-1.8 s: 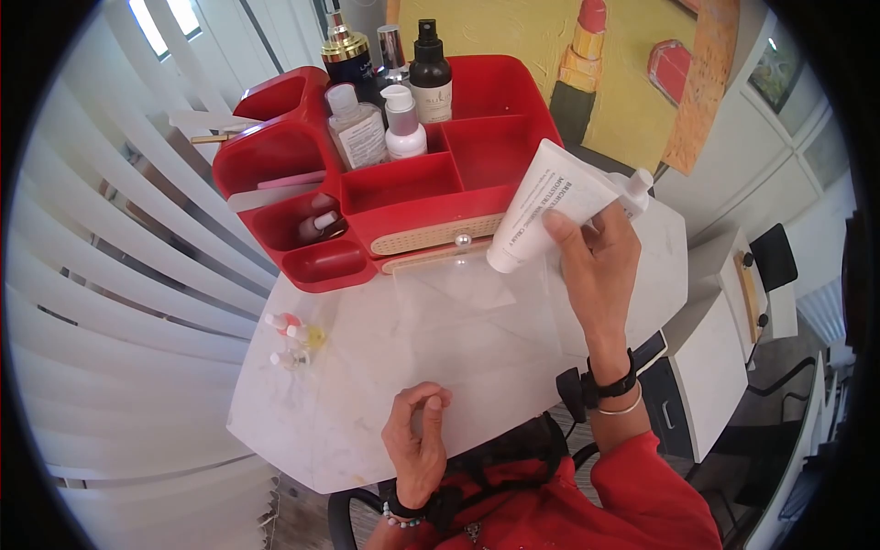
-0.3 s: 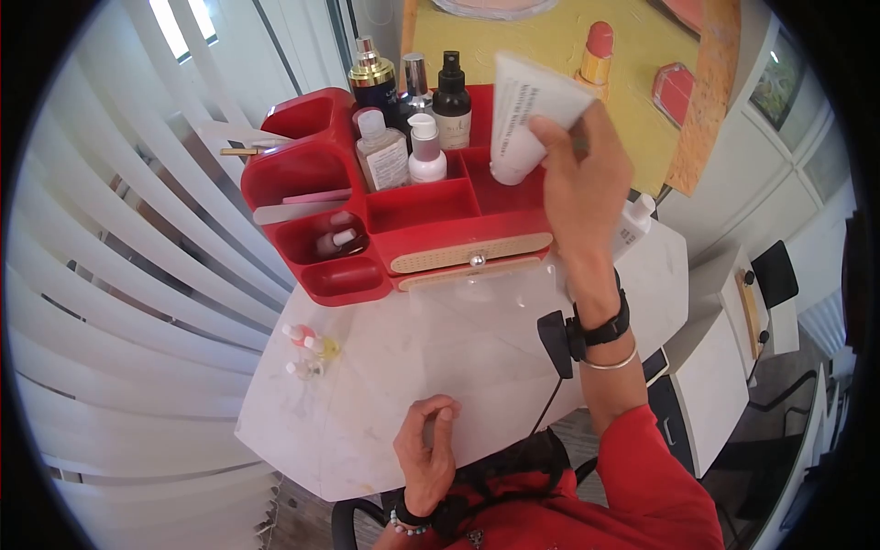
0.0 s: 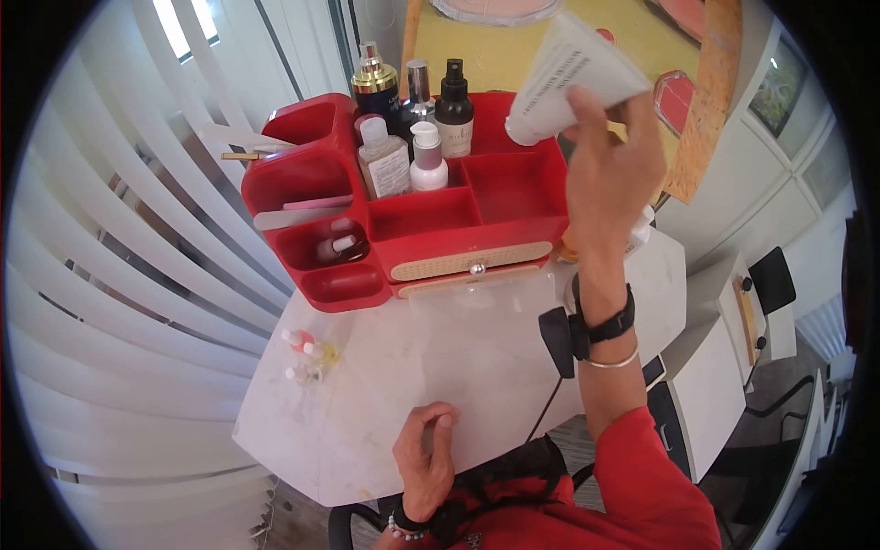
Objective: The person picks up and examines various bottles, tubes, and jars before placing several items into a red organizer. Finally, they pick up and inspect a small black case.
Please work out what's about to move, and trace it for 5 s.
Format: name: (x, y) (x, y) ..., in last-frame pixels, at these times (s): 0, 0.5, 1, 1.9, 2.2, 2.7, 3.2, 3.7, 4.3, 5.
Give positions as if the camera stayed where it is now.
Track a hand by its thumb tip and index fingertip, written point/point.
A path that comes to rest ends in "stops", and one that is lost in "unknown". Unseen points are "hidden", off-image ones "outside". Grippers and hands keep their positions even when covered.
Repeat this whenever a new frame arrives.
white cream tube: (571, 77) (493, 87) (483, 89) stops
white lotion bottle: (639, 231) (639, 231) (629, 232) (621, 232) (673, 252) (663, 235) (572, 94) (541, 88) (520, 109) (520, 109)
right hand: (576, 86)/(597, 106) (503, 97)/(525, 103) (585, 129)/(596, 87) (614, 242)/(639, 219) (679, 257)/(704, 244) (715, 244)/(710, 212) (570, 87)/(616, 79) (518, 82)/(569, 64) (537, 99)/(571, 72) (598, 293)/(625, 264)

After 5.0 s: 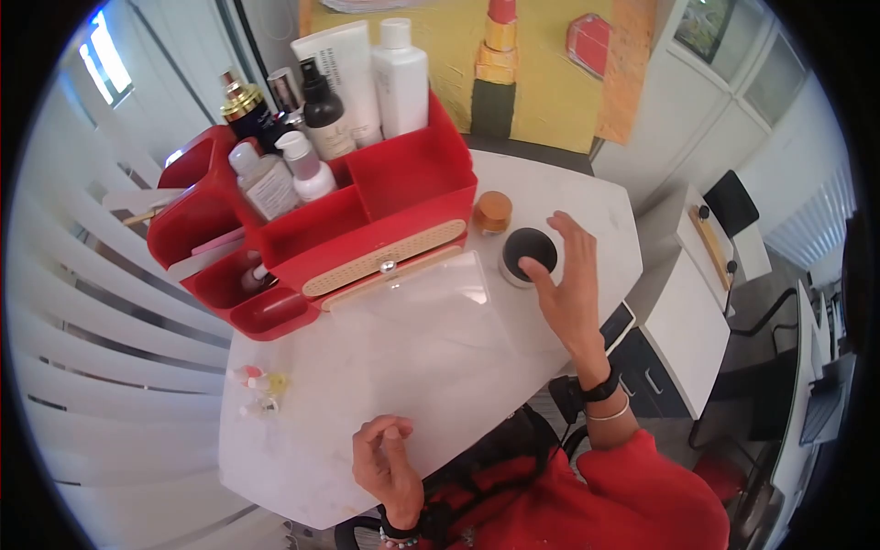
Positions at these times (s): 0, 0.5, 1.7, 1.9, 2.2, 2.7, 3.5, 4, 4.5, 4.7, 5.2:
cream jar with black lid: (527, 258) (523, 256) (523, 259) (522, 259) (523, 259) (525, 258) (527, 257) (530, 256) (536, 252) (545, 251) (547, 256)
left hand: (390, 425)/(393, 420) (388, 426)/(391, 419) (397, 422)/(397, 414) (399, 419)/(401, 412) (398, 418)/(399, 410) (401, 419)/(400, 412) (403, 420)/(402, 415) (403, 422)/(403, 416) (403, 429)/(404, 422) (409, 435)/(408, 429) (414, 432)/(412, 428)
right hand: (531, 259)/(554, 222) (516, 278)/(544, 235) (530, 293)/(556, 243) (532, 292)/(557, 245) (527, 288)/(549, 241) (521, 287)/(544, 240) stops

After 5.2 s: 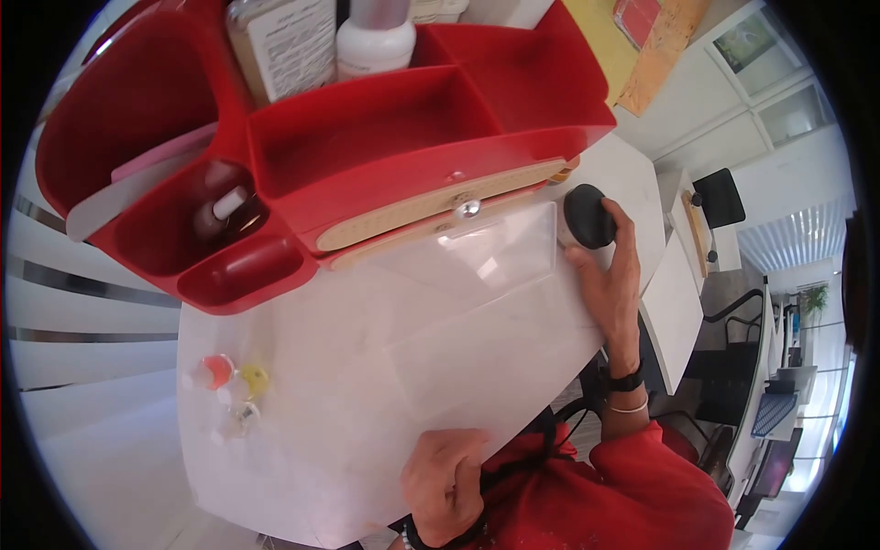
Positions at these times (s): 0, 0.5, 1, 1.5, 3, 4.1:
cream jar with black lid: (586, 217) (602, 239) (526, 434) (552, 461) (524, 80) (524, 80)
small orange jar: (564, 170) (564, 170) (564, 170) (564, 170) (552, 160) (548, 3)
left hand: (471, 441)/(470, 438) (460, 451)/(457, 441) (557, 475)/(453, 398) (549, 460)/(526, 455) (473, 445)/(475, 430) (474, 447)/(474, 434)
right hand: (574, 251)/(606, 201) (592, 271)/(633, 228) (552, 467)/(522, 330) (578, 505)/(504, 377) (569, 166)/(570, 134) (626, 2)/outside

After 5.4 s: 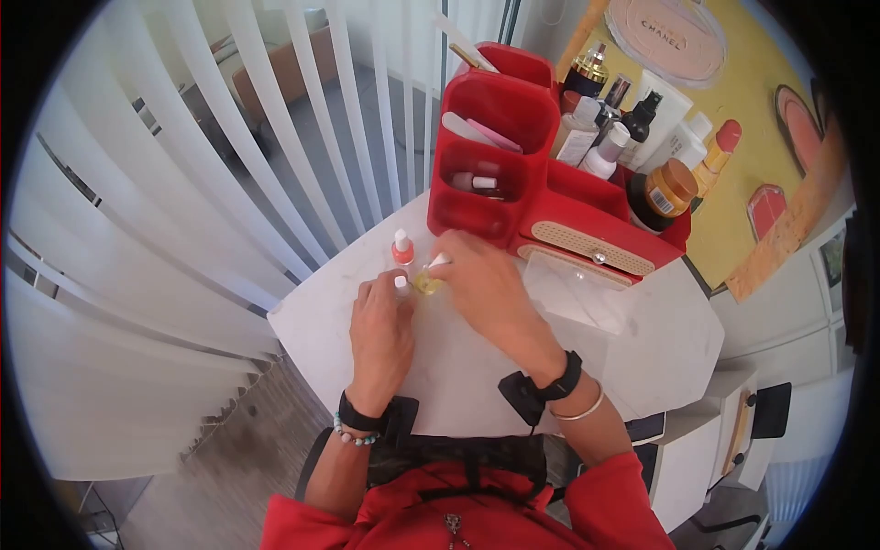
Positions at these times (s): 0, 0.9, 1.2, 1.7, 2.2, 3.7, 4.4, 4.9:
yellow nail polish bottle: (428, 279) (658, 204) (583, 175) (559, 176) stops
clear nail polish bottle: (403, 290) (441, 362) (445, 362) (440, 352) (454, 366) (593, 191) (586, 188) (586, 188)
left hand: (406, 303)/(402, 275) (448, 369)/(449, 349) (453, 369)/(454, 349) (447, 365)/(437, 340) (465, 373)/(447, 337) (445, 364)/(449, 358) stops
right hand: (436, 272)/(430, 255) (702, 201)/(690, 206) (608, 158)/(610, 145) (517, 315)/(525, 280) (474, 369)/(471, 350) (609, 199)/(606, 174) (416, 255)/(403, 224) (434, 249)/(425, 238)

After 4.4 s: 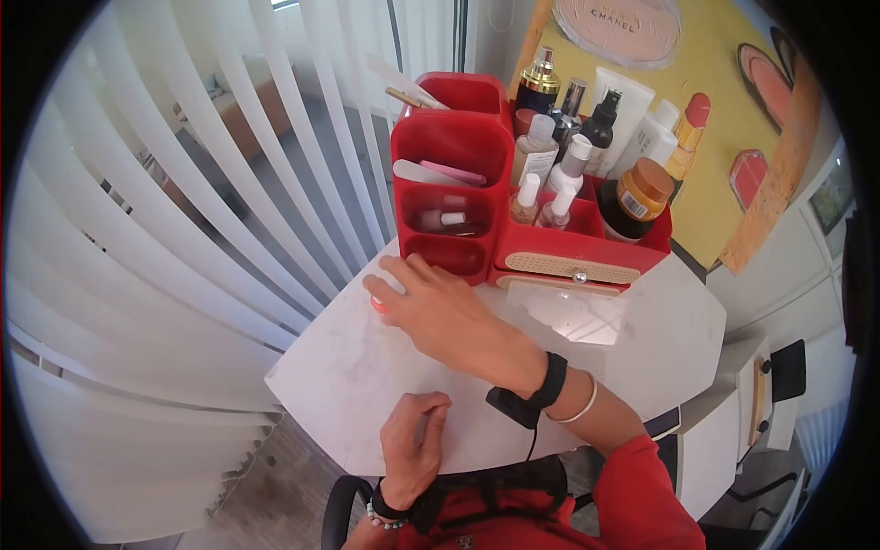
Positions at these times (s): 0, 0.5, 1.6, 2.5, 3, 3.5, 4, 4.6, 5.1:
coral pink nail polish bottle: (381, 301) (392, 308) (587, 218) (563, 210) (584, 223) (586, 220) (599, 214) (600, 204) (579, 218)
right hand: (393, 313)/(374, 285) (410, 303)/(398, 294) (619, 230)/(613, 208) (595, 220)/(598, 203) (612, 233)/(616, 219) (617, 242)/(620, 229) (632, 231)/(637, 215) (638, 213)/(635, 188) (609, 229)/(599, 196)

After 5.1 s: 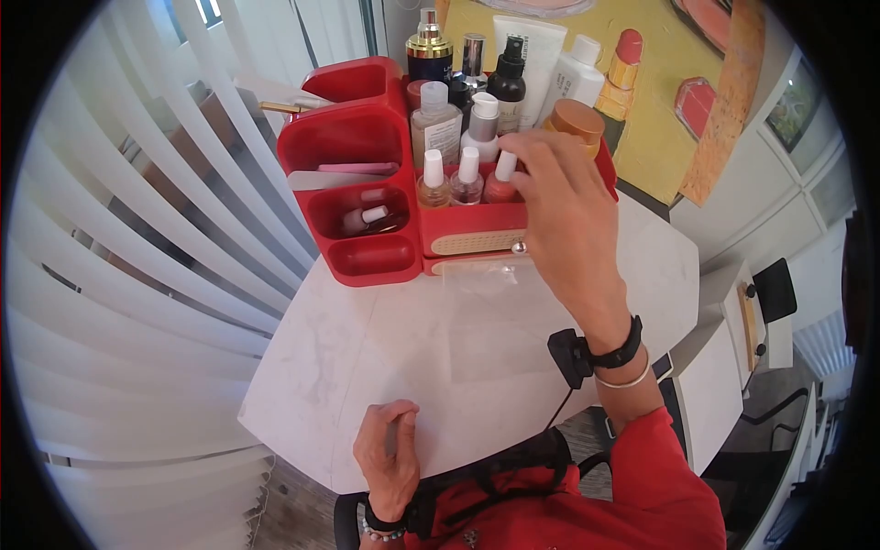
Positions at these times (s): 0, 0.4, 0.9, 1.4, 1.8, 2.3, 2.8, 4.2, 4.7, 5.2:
left hand: (407, 411)/(409, 408) (408, 411)/(410, 408) (464, 422)/(453, 399) (473, 420)/(465, 398) stops
right hand: (530, 188)/(507, 155) (585, 244)/(582, 232) (623, 295)/(622, 285) (605, 303)/(603, 295) (609, 302)/(607, 295) (600, 306)/(596, 298) (603, 307)/(601, 300) (593, 310)/(593, 302) stops

